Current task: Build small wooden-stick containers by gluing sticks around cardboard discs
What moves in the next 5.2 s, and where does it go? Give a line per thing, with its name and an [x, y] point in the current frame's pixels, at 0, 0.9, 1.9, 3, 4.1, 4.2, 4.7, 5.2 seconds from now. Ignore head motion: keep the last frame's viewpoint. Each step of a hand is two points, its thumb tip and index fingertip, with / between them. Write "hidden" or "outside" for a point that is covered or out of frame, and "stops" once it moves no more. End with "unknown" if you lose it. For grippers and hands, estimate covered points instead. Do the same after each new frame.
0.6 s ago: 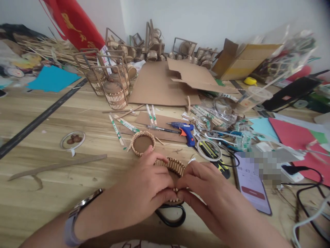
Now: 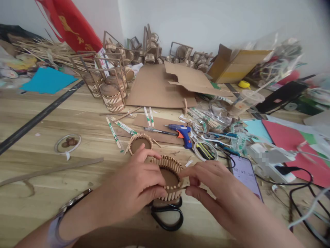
round cardboard container with wooden-stick walls: [167, 178] [167, 182] [166, 176] [168, 185] [171, 187] [172, 188] [172, 187] [174, 166]
left hand: [166, 189]/[160, 200] [174, 198]/[173, 203] [164, 188]/[158, 200] [166, 200]/[160, 209] [171, 204]/[163, 215] [171, 204]/[165, 215] [173, 200]/[169, 214] [166, 179]/[167, 171]
right hand: [190, 182]/[179, 180] [180, 189]/[176, 199] [190, 181]/[184, 184] [192, 186]/[181, 199] [183, 196]/[183, 207] [184, 195]/[185, 209] [183, 197]/[179, 204] [184, 174]/[182, 181]

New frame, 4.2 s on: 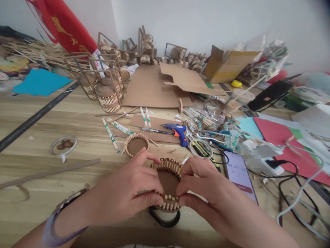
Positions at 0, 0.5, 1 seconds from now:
round cardboard container with wooden-stick walls: [167, 184] [167, 183] [169, 163]
left hand: [166, 199]/[160, 210] [168, 196]/[164, 209] [161, 175]/[162, 167]
right hand: [178, 190]/[179, 203] [178, 193]/[174, 199] [179, 170]/[177, 178]

